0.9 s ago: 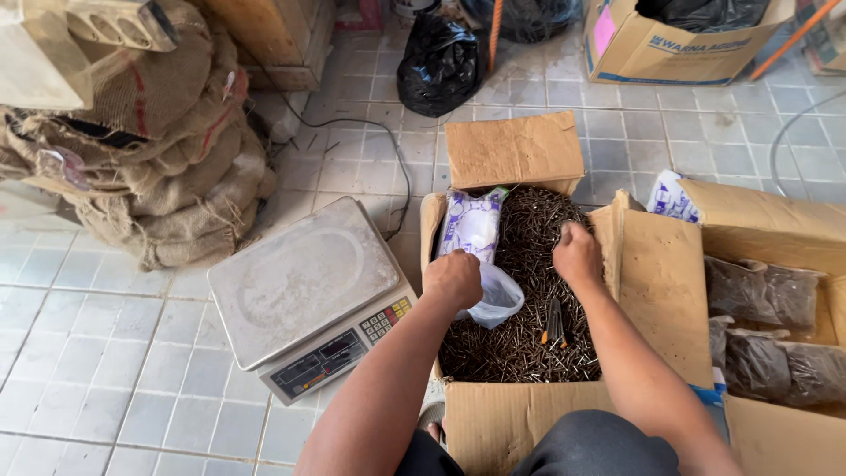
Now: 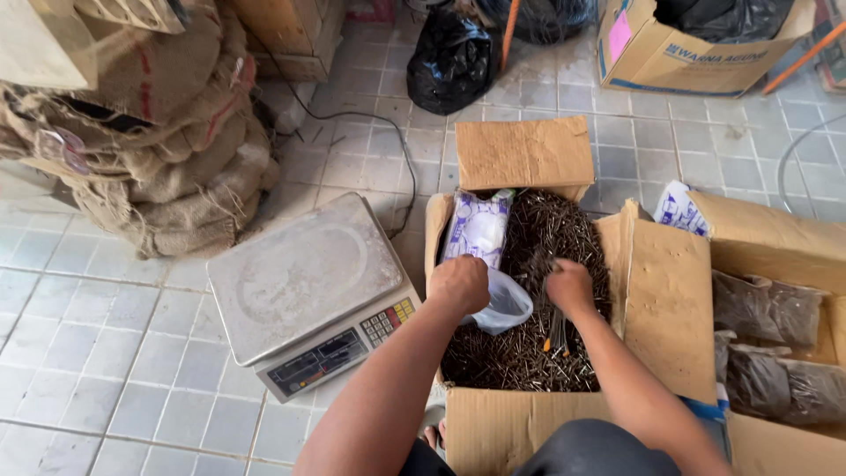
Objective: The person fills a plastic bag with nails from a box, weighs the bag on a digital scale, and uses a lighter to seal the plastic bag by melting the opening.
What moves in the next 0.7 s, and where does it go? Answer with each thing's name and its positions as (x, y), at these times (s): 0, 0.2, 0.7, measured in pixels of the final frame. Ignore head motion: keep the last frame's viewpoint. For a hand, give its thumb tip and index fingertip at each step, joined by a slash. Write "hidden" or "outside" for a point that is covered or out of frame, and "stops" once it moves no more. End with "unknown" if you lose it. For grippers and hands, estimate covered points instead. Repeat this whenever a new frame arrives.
handful of dark nails: (542, 266) (567, 252) (537, 251)
right hand: (550, 278)/(546, 265) (566, 262)/(558, 275) (534, 255)/(528, 250)

